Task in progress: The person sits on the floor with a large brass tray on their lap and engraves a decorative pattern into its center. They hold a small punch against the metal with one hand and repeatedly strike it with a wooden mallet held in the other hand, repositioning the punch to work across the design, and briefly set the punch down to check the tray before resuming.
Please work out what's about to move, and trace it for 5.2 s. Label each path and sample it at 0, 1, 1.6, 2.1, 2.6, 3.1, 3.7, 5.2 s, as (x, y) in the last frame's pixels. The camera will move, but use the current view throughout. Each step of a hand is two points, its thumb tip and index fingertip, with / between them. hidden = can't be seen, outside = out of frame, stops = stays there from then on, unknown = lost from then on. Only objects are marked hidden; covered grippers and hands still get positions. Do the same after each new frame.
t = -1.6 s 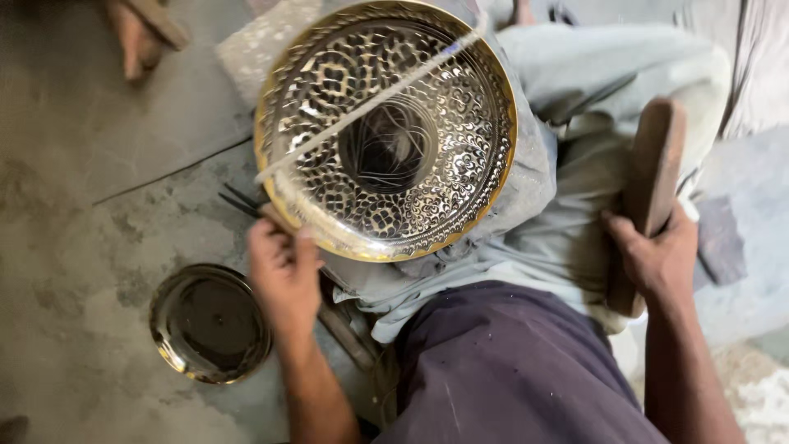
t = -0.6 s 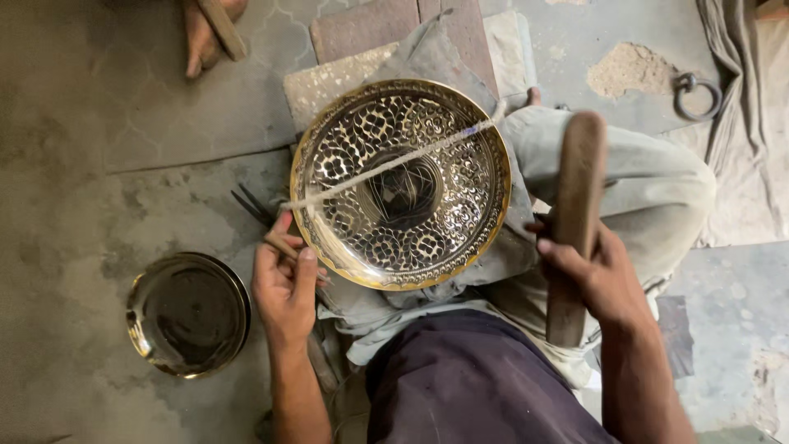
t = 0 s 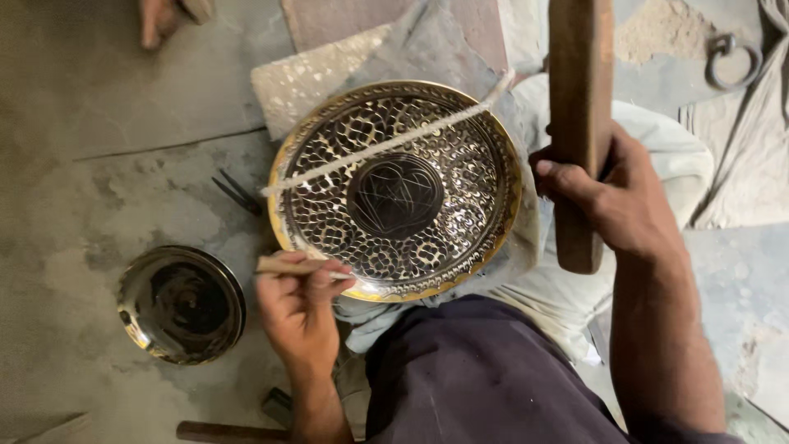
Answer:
wooden mallet stick: (579, 123) (598, 139) (606, 149) (587, 163) (588, 159) (601, 157) (596, 165) (534, 142)
small engraving punch: (302, 268) (444, 198) (448, 197) (447, 201) (452, 200) (452, 198) (402, 213) (425, 203)
left hand: (323, 268)/(303, 259) (457, 210)/(449, 193) (462, 207)/(452, 192) (461, 208)/(454, 184) (460, 208)/(456, 181) (459, 209)/(454, 185) (427, 218)/(414, 205) (444, 210)/(429, 198)
right hand: (547, 170)/(551, 139) (627, 159)/(617, 109) (617, 179)/(611, 125) (622, 172)/(606, 140) (611, 163)/(591, 141) (629, 180)/(606, 147) (640, 183)/(618, 139) (566, 164)/(531, 105)

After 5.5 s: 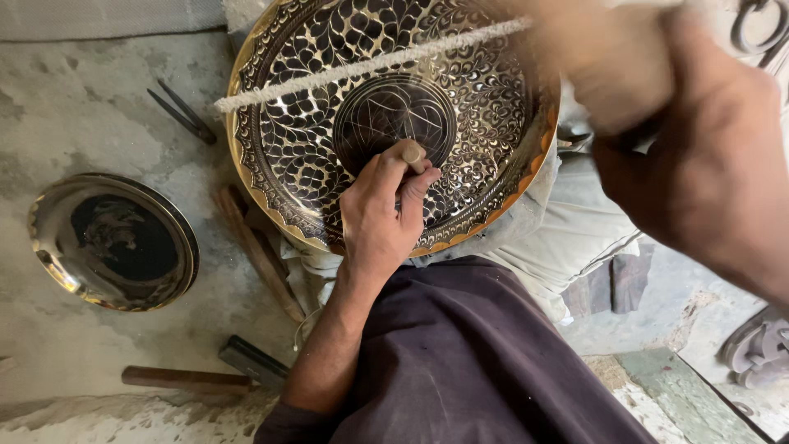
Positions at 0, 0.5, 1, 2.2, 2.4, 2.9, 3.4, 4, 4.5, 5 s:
wooden mallet stick: (623, 68) (571, 113) (576, 128) (517, 136) (510, 139) (505, 133) (491, 129) (468, 147) (479, 196) (623, 213)
small engraving punch: (415, 158) (419, 165) hidden hidden hidden hidden hidden hidden (332, 230) (242, 272)
left hand: (434, 167)/(420, 151) (438, 166)/(425, 157) (434, 171)/(427, 150) (416, 178)/(401, 171) (412, 177)/(401, 176) (414, 179)/(402, 175) (413, 180)/(401, 182) (416, 186)/(400, 186) (365, 221)/(357, 213) (275, 269)/(251, 245)
right hand: (596, 112)/(606, 31) (626, 127)/(583, 74) (634, 133)/(577, 75) (573, 123)/(506, 64) (560, 118)/(508, 60) (574, 125)/(520, 69) (561, 145)/(510, 78) (550, 143)/(490, 98) (513, 199)/(495, 146) (528, 201)/(548, 184)

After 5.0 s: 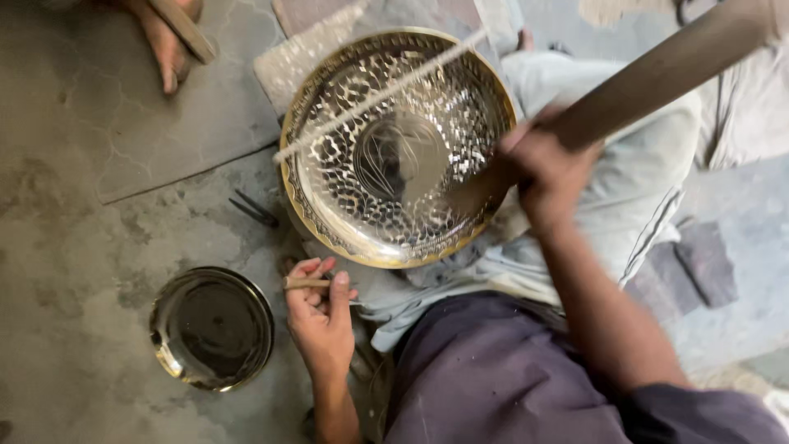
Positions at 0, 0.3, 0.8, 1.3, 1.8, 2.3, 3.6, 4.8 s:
wooden mallet stick: (604, 111) (511, 150) (690, 282) hidden hidden hidden hidden hidden
small engraving punch: (313, 284) (316, 299) hidden hidden hidden hidden (542, 200) (543, 172)
left hand: (340, 275)/(318, 261) (333, 291)/(307, 278) unknown
right hand: (523, 133)/(536, 117) (454, 185)/(474, 153) (690, 208)/(711, 200) (621, 249)/(652, 244) (741, 251)/(763, 238) (494, 191)/(511, 156) (563, 180)/(553, 151) (555, 190)/(548, 162)

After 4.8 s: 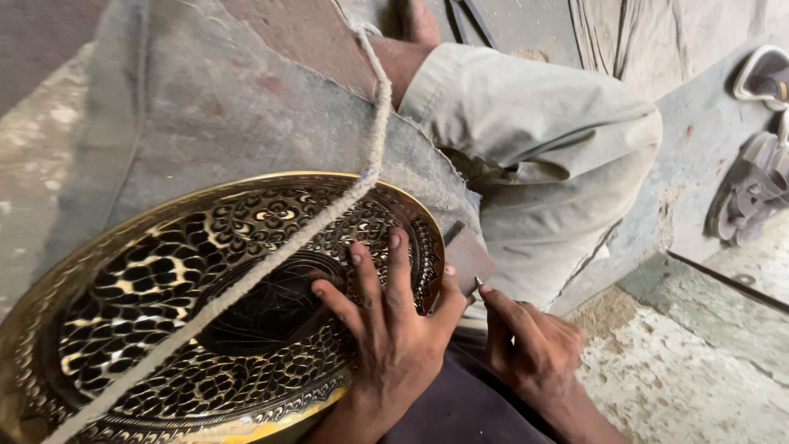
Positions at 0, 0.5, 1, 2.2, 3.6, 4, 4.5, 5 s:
wooden mallet stick: hidden hidden hidden hidden hidden (655, 270) (552, 305) (480, 301)
small engraving punch: (482, 287) (481, 281) (495, 294) (510, 306) outside (287, 426) (346, 350) (341, 351)
small reddish-brown sharpening stone: (469, 257) (477, 266) (487, 271) (490, 276) (497, 326) stops
left hand: (449, 284)/(446, 265) (457, 291)/(454, 278) (464, 295)/(460, 283) (474, 295)/(466, 293) outside (346, 424)/(306, 406) (377, 363)/(351, 344) (373, 363)/(347, 360)
right hand: (497, 304)/(489, 283) (498, 301)/(491, 287) (510, 305)/(498, 293) (516, 302)/(506, 292) (536, 299)/(572, 251) (623, 252)/(644, 241) (570, 311)/(553, 264) (519, 316)/(462, 278)

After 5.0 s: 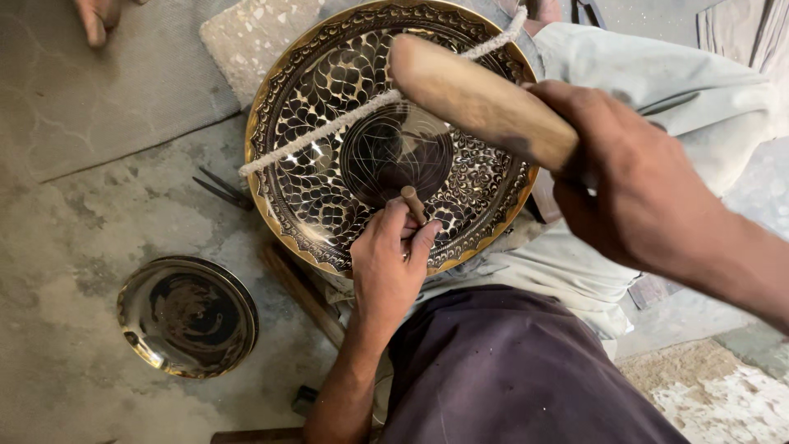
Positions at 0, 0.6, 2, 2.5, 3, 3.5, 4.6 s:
wooden mallet stick: (542, 133) (540, 132) (557, 167) (560, 142) (501, 125) (599, 191) (596, 198)
small engraving punch: (414, 205) (418, 204) (423, 207) (404, 208) (403, 210) (399, 203) (451, 206)
left hand: (437, 224)/(417, 213) (439, 223)/(420, 212) (437, 223)/(422, 201) (429, 220)/(412, 214) (431, 221)/(411, 222) (433, 226)/(416, 210) (453, 230)/(450, 198)
right hand: (574, 161)/(533, 99) (576, 153)/(543, 99) (594, 181)/(575, 137) (592, 145)/(572, 104) (561, 163)/(519, 112) (647, 215)/(614, 148) (596, 216)/(604, 168)

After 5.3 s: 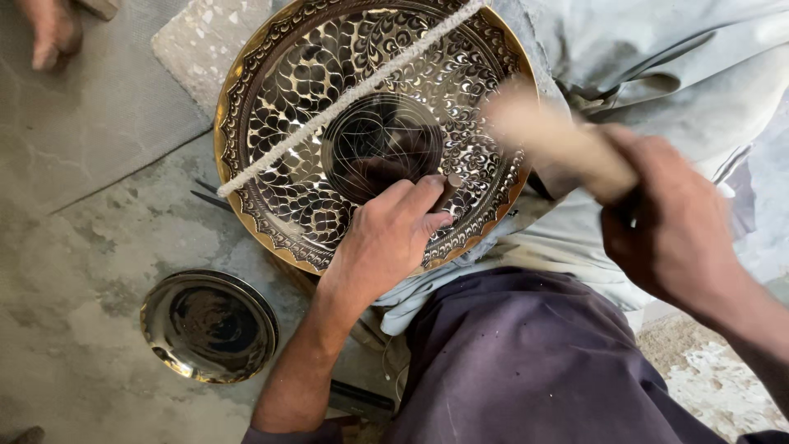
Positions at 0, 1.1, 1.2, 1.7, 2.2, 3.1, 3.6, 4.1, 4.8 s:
wooden mallet stick: (604, 166) (603, 198) (600, 201) (646, 96) (614, 148) (601, 188) (598, 190) (589, 221) (587, 208)
small engraving punch: (448, 190) (457, 190) (452, 192) (422, 188) (447, 192) (459, 193) (462, 194) (460, 188) (473, 192)
left hand: (450, 218)/(441, 186) (451, 218)/(453, 183) (450, 219)/(450, 187) (440, 206)/(422, 174) (452, 216)/(448, 178) (452, 220)/(452, 188) (450, 220)/(456, 188) stops
right hand: (605, 201)/(610, 135) (619, 219)/(599, 154) (620, 213)/(595, 150) (596, 173)/(585, 104) (650, 164)/(632, 112) (606, 214)/(602, 168) (593, 222)/(620, 165) (600, 247)/(611, 186) (609, 230)/(604, 174)

